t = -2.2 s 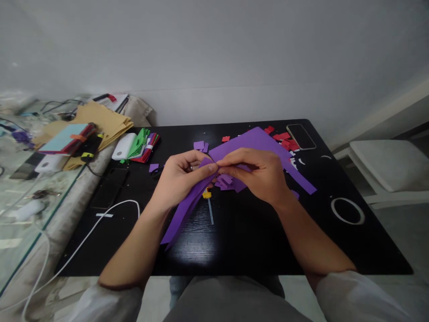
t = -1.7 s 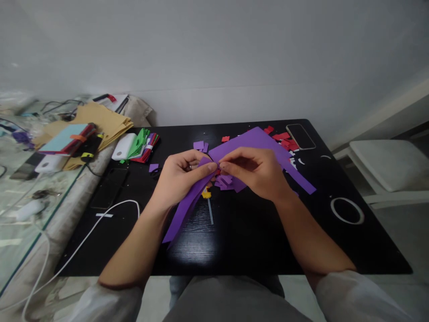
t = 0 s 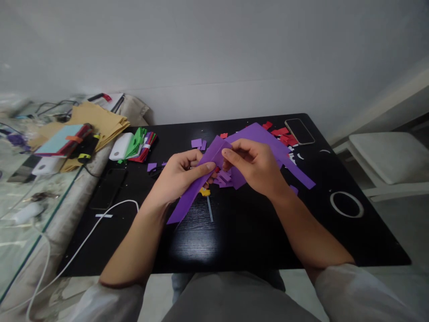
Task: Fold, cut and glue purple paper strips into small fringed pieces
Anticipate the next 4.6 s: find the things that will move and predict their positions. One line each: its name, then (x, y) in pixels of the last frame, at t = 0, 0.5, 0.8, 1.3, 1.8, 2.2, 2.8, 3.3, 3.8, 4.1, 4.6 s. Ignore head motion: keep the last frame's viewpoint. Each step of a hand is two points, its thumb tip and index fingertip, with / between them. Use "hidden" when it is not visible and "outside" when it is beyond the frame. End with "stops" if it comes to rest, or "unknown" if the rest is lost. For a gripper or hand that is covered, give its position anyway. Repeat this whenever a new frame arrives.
folded purple paper strip: (199, 182) (199, 182) (202, 181) (213, 161) (199, 142) (220, 170) (226, 189) (228, 195) (229, 193) (230, 192) (235, 202)
left hand: (219, 165)/(210, 171) (220, 167)/(211, 172) (220, 166)/(214, 173) (216, 171)/(210, 177) (173, 137)/(169, 141) (214, 161)/(204, 162) (219, 162)/(207, 175) (219, 165)/(212, 179) (221, 168)/(213, 179) (219, 169)/(213, 181) (214, 169)/(214, 158)
right hand: (218, 150)/(224, 160) (211, 158)/(215, 161) (213, 156)/(217, 158) (227, 141)/(228, 146) (231, 152)/(234, 152) (205, 171)/(203, 174) (210, 159)/(212, 160) (212, 156)/(216, 160) (214, 157)/(217, 160) (212, 160)/(215, 162) (213, 161)/(214, 165)

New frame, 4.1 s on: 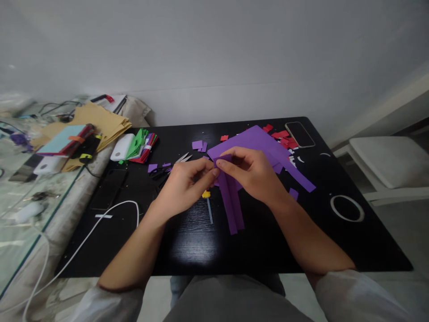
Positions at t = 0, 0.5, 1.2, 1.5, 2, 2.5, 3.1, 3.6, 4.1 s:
folded purple paper strip: (230, 194) (236, 205) (238, 202) (238, 202) (238, 203) (237, 203) (234, 194) (237, 193) (236, 190)
left hand: (220, 171)/(214, 183) (214, 171)/(215, 160) (215, 173)/(218, 167) (215, 174)/(219, 168) (215, 175)/(219, 168) (211, 167)/(209, 171) (208, 162)/(206, 168) (206, 161)/(204, 167) (210, 157)/(206, 166)
right hand: (213, 162)/(215, 164) (214, 164)/(214, 167) (212, 170)/(212, 171) (213, 170)/(212, 171) (212, 170)/(212, 171) (212, 170)/(215, 171) (211, 164)/(210, 172) (208, 166)/(210, 172) (208, 168)/(208, 176)

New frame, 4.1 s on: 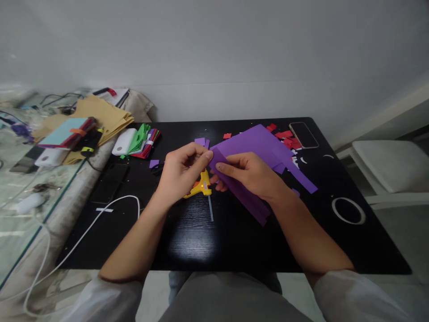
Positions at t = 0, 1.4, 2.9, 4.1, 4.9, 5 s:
folded purple paper strip: (240, 188) (227, 178) (221, 173) (218, 168) (208, 159) (210, 160)
left hand: (215, 153)/(210, 162) (207, 150)/(203, 161) (218, 161)/(211, 166) (221, 164)/(211, 171) (215, 160)/(208, 170) (217, 161)/(208, 169)
right hand: (213, 164)/(212, 173) (210, 171)/(210, 179) (211, 167)/(209, 178) (210, 172)/(208, 178) (212, 175)/(210, 183) (212, 175)/(211, 182)

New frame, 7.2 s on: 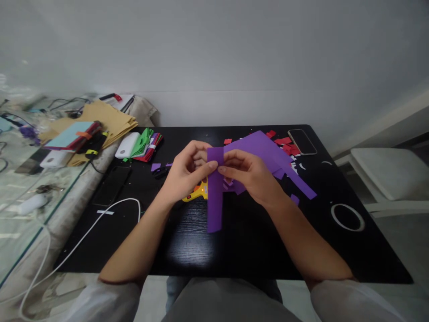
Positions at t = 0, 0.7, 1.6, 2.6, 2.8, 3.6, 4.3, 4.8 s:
folded purple paper strip: (215, 190) (207, 188) (207, 185) (206, 198) (204, 198) (199, 200) stops
left hand: (218, 164)/(213, 153) (223, 159)/(216, 165) (229, 166)/(224, 183) (228, 166)/(224, 171) (227, 167)/(223, 172) (223, 164)/(218, 173) (225, 168)/(218, 175) (224, 169)/(218, 176)
right hand: (216, 170)/(218, 162) (222, 157)/(225, 156) (225, 166)/(226, 162) (225, 162)/(229, 157) (224, 162)/(228, 158) (222, 173)/(225, 163) (223, 172)/(227, 166) (223, 173)/(226, 168)

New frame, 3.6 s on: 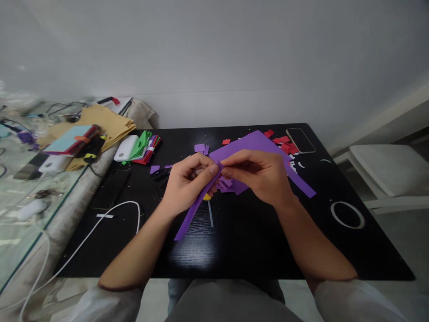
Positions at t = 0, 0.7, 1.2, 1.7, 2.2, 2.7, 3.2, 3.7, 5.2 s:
folded purple paper strip: (197, 201) (198, 200) (199, 200) (199, 198) (202, 196) (204, 190) (202, 191) (208, 185) (207, 188)
right hand: (219, 174)/(222, 164) (221, 173)/(224, 167) (221, 174)/(223, 169) (219, 179)/(223, 165) (216, 178)/(221, 174) (221, 168)/(225, 168) (225, 159)/(229, 163) (226, 158)/(229, 159) (220, 168)/(222, 168)

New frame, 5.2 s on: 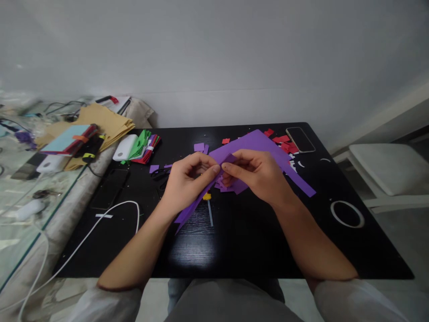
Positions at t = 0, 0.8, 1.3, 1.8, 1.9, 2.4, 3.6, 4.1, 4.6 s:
folded purple paper strip: (206, 188) (204, 192) (209, 184) (208, 184) (209, 183) (210, 182) (219, 170) stops
right hand: (219, 167)/(221, 168) (229, 154)/(224, 165) (225, 154)/(228, 160) (219, 161)/(225, 169) (220, 161)/(224, 169) (222, 161)/(224, 168) (223, 160)/(227, 165) (220, 164)/(222, 169) (219, 164)/(221, 170)

